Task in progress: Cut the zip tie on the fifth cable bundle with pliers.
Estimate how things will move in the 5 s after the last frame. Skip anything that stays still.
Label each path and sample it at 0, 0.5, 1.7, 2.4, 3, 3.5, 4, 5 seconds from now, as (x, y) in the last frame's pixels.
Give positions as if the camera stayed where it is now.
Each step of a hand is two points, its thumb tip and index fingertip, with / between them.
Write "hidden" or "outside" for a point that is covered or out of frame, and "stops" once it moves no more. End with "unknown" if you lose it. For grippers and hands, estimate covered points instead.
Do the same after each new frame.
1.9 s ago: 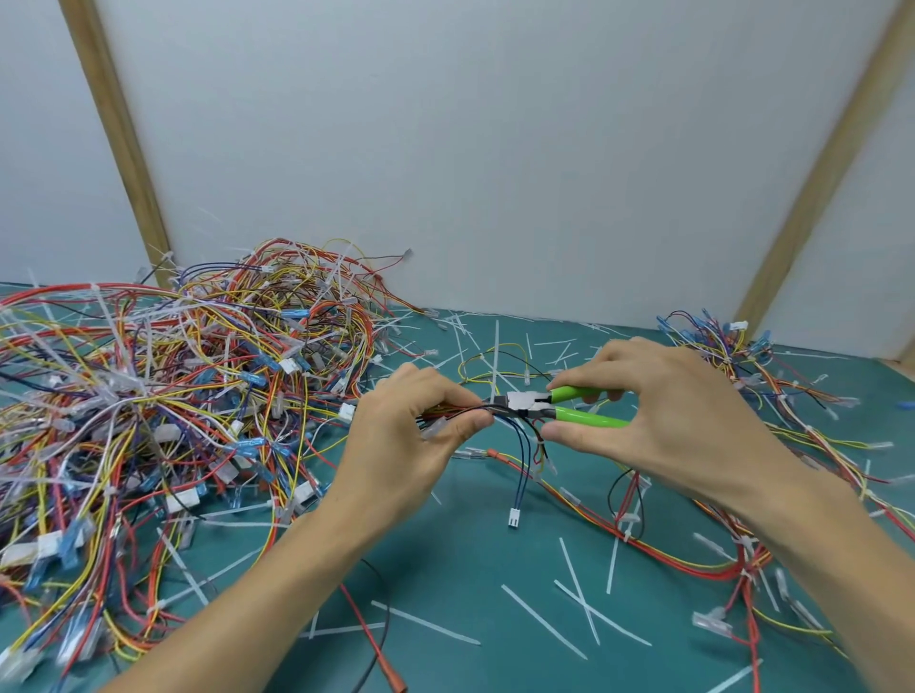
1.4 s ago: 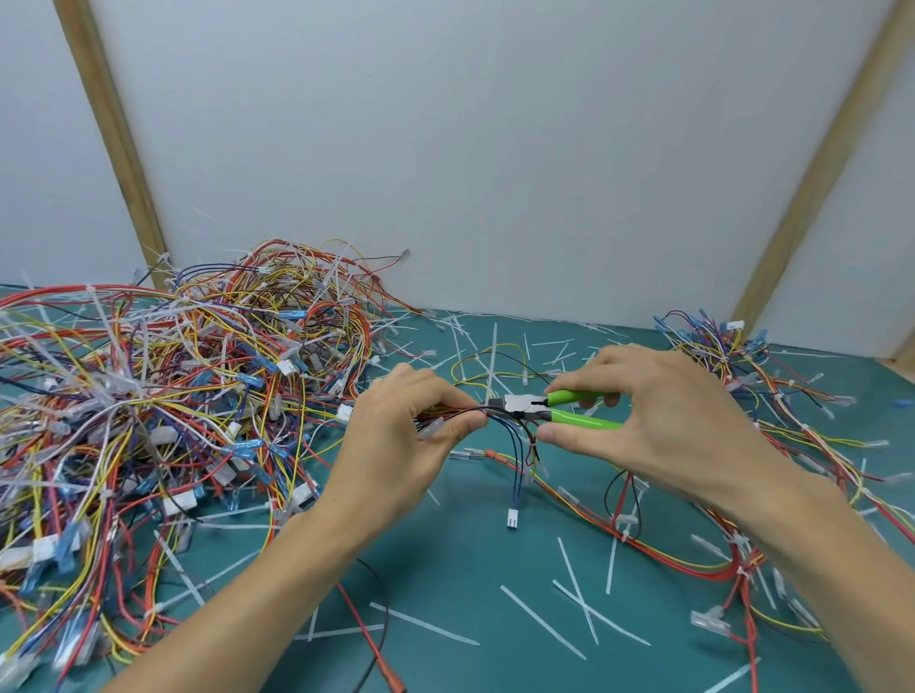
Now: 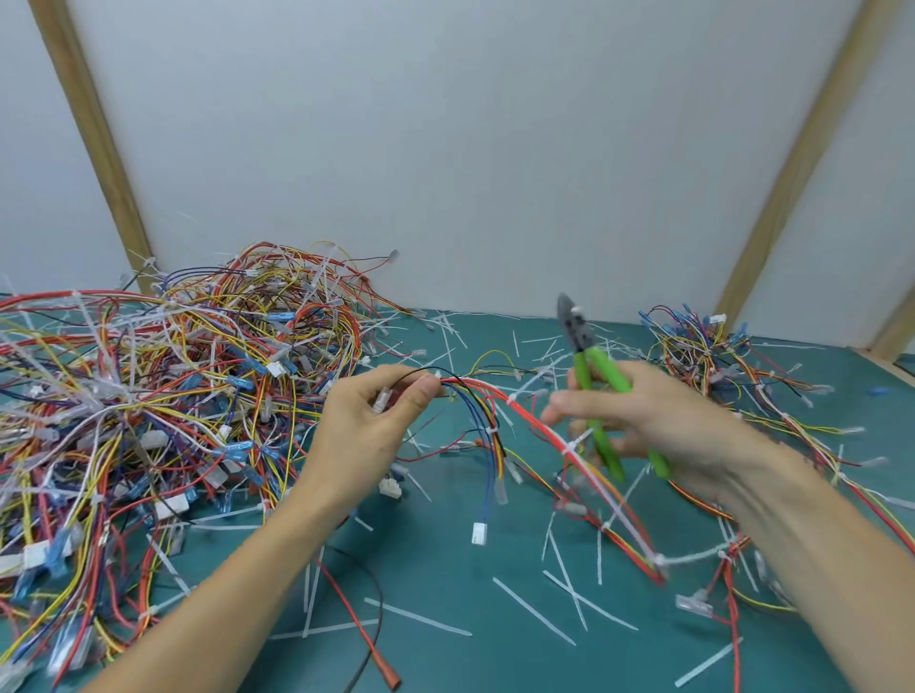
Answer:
green-handled cutting pliers: (598, 372) (561, 403) (551, 409) (553, 437) (558, 452) (554, 458) (551, 464) (546, 460)
multicolored zip-tied cable bundle: (512, 402) (505, 432) (473, 415) (486, 434) (494, 445) stops
left hand: (436, 379)/(445, 390) (433, 412)/(448, 380) (459, 405)/(449, 409) (478, 427)/(473, 420) (488, 437)/(475, 435) (488, 434)/(470, 436) (487, 436)/(470, 438) (480, 439)/(466, 439)
right hand: (539, 417)/(564, 397) (515, 463)/(538, 429) (541, 427)/(540, 416) (538, 463)/(548, 439) (549, 475)/(558, 447) (547, 476)/(551, 462) (542, 468)/(549, 482) (538, 464)/(536, 470)

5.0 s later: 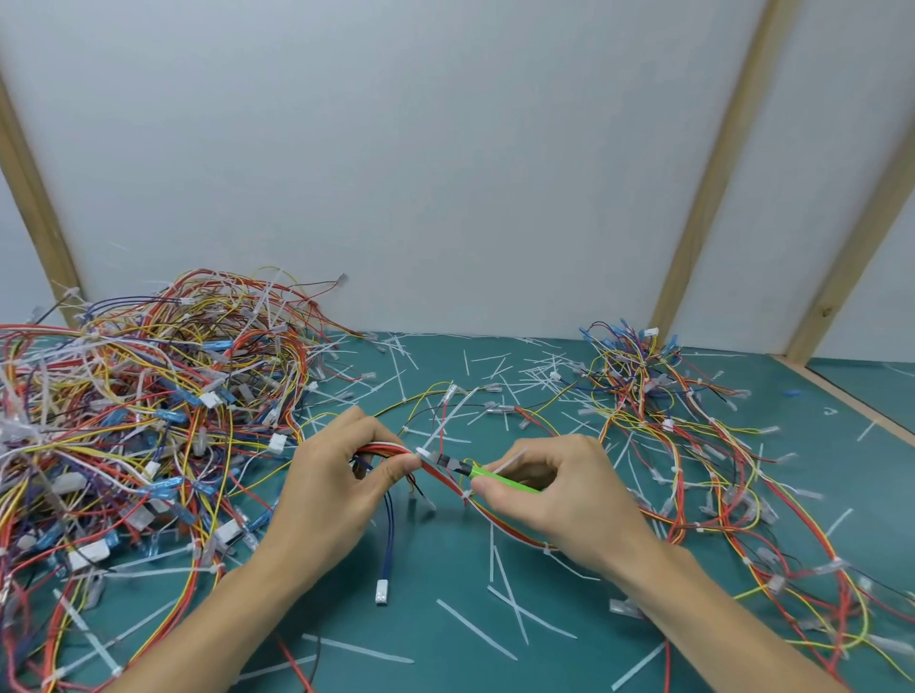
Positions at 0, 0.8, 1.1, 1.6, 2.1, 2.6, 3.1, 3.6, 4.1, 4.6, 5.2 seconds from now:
green-handled cutting pliers: (485, 476) (490, 456) (507, 439) (512, 431) (496, 446) (508, 462) (502, 471) (504, 468) (500, 469) (495, 482) (495, 483)
multicolored zip-tied cable bundle: (432, 467) (431, 442) (428, 432) (439, 426) (427, 430) (404, 423) (400, 421) (408, 424) (411, 430) (421, 434) (419, 434)
left hand: (421, 459)/(408, 460) (412, 437)/(400, 444) (405, 428)/(393, 434) (463, 463)/(463, 470) (462, 465)/(457, 480) (426, 440)/(419, 454) (422, 436)/(422, 448) (420, 434)/(421, 444) (430, 448)/(426, 456) (434, 447)/(433, 460) (438, 449)/(432, 459)
right hand: (476, 480)/(476, 486) (468, 472)/(483, 464) (480, 476)/(494, 448) (484, 465)/(496, 441) (467, 479)/(479, 456) (484, 473)/(501, 466) (485, 489)/(500, 477) (491, 484)/(501, 472) (489, 488)/(496, 464) (492, 477)/(488, 492) (485, 476)/(498, 506)

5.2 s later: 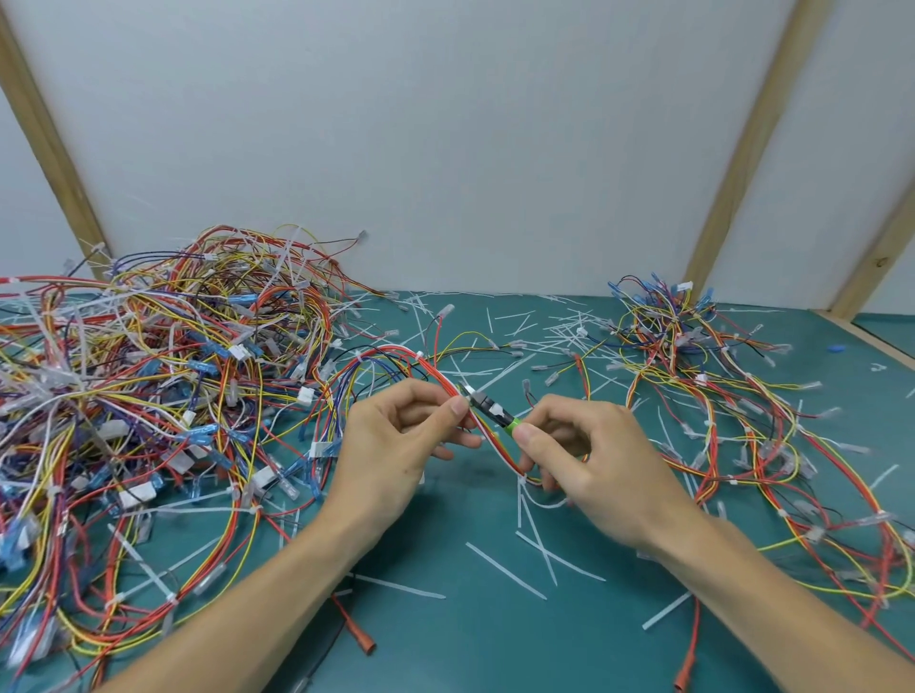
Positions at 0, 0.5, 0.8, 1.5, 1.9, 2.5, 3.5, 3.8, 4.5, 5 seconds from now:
green-handled cutting pliers: (523, 433) (523, 432) (524, 431) (526, 434) (556, 391) (530, 415) (544, 393) (542, 397) (525, 430) (526, 435)
multicolored zip-tied cable bundle: (446, 384) (446, 385) (447, 383) (441, 380) (439, 376) (412, 377) (455, 374) (452, 373) (418, 354) (429, 364)
left hand: (466, 399)/(460, 409) (465, 400)/(459, 411) (464, 398)/(459, 409) (459, 396)/(456, 405) (455, 391)/(452, 402) (401, 364)/(405, 379) (502, 422)/(498, 418) (483, 411)/(485, 419) (443, 386)/(448, 389) (452, 393)/(444, 398)
right hand: (514, 426)/(527, 455) (516, 425)/(527, 452) (517, 420)/(528, 447) (512, 424)/(522, 447) (546, 376)/(550, 405) (502, 451)/(525, 419) (504, 427)/(520, 406) (502, 429)/(518, 411) (523, 418)/(516, 441) (523, 423)/(513, 453)

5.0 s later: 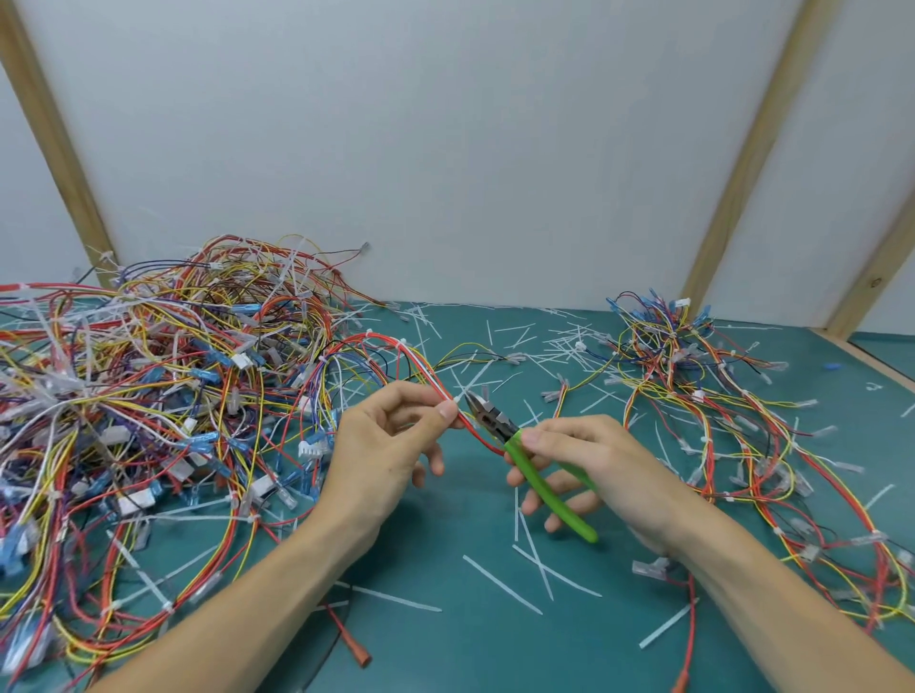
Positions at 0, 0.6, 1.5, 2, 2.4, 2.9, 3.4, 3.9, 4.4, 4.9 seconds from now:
green-handled cutting pliers: (523, 449) (521, 454) (519, 458) (522, 457) (523, 458) (523, 459) (532, 441) (583, 397) (548, 429) (550, 419)
multicolored zip-tied cable bundle: (429, 376) (439, 383) (439, 383) (439, 383) (440, 384) (442, 385) (439, 382) (419, 383) (409, 390) (447, 379)
left hand: (451, 405)/(443, 410) (464, 414)/(453, 423) (465, 418)/(453, 424) (466, 419)/(453, 429) (463, 421)/(452, 428) (467, 422)/(453, 430) (461, 416)/(452, 423) (425, 392)/(425, 393) (397, 373)/(404, 370) (498, 435)/(490, 438)
right hand: (521, 436)/(510, 466) (510, 440)/(520, 470) (512, 446)/(528, 481) (514, 447)/(528, 481) (515, 448)/(530, 480) (516, 449)/(531, 480) (524, 427)/(530, 460) (562, 436)/(563, 411) (510, 479)/(531, 445) (504, 451)/(533, 430)

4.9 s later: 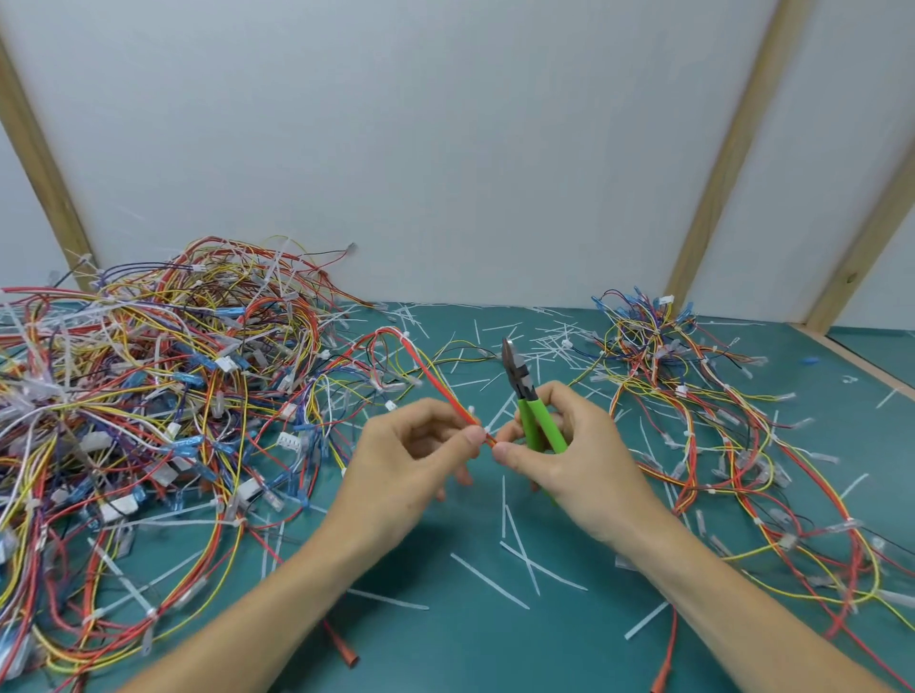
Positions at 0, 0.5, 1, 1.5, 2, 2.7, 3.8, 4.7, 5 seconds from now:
green-handled cutting pliers: (535, 416) (531, 436) (514, 462) (513, 458) (506, 455) (503, 456) (580, 393) (629, 346) (726, 322)
multicolored zip-tied cable bundle: (433, 379) (412, 370) (414, 364) (418, 370) (421, 371) (419, 373) (386, 376) (473, 334) (505, 352)
left hand: (483, 433)/(476, 437) (432, 400)/(433, 405) (432, 397)/(435, 399) (444, 407)/(445, 410) (456, 420)/(446, 414) (459, 425)/(446, 419) (396, 398)/(397, 393) (393, 379)/(401, 368) (386, 427)/(399, 403)
right hand: (491, 449)/(519, 427) (513, 436)/(524, 455) (497, 452)/(509, 472) (499, 445)/(509, 470) (490, 431)/(519, 474) (488, 434)/(524, 471) (552, 415)/(558, 404) (582, 370)/(594, 347) (667, 325)/(681, 307)

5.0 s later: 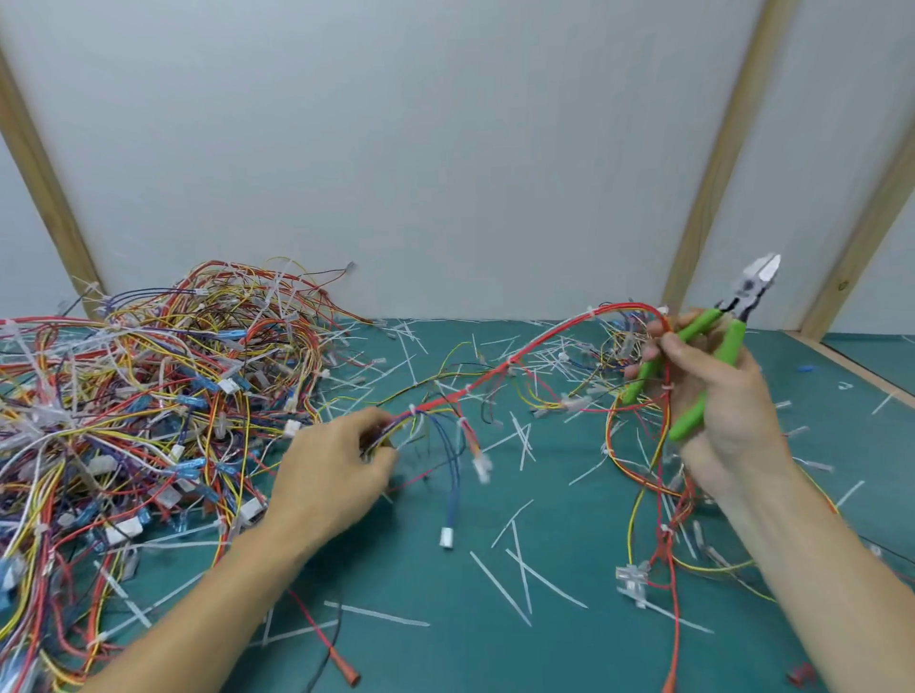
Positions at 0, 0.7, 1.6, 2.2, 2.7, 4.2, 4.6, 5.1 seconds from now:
green-handled cutting pliers: (713, 336) (695, 348) (542, 416) (544, 416) (559, 433) (543, 452) (545, 462) (548, 416)
multicolored zip-tied cable bundle: (500, 369) (471, 369) (480, 405) (486, 433) (469, 435) (479, 443) (479, 450) (474, 441)
left hand: (385, 445)/(398, 420) (419, 426)/(439, 404) (399, 430)/(430, 391) (470, 434)/(479, 432) (456, 433)/(456, 441) (472, 438)/(441, 434) (466, 440)/(441, 435) (468, 439)/(444, 428)
right hand: (656, 339)/(670, 322) (665, 346)/(695, 317) (503, 451)/(518, 433) (501, 441)/(508, 433) (533, 450)/(554, 431) (520, 468)/(537, 447) (518, 472)/(540, 471) (493, 438)/(527, 430)

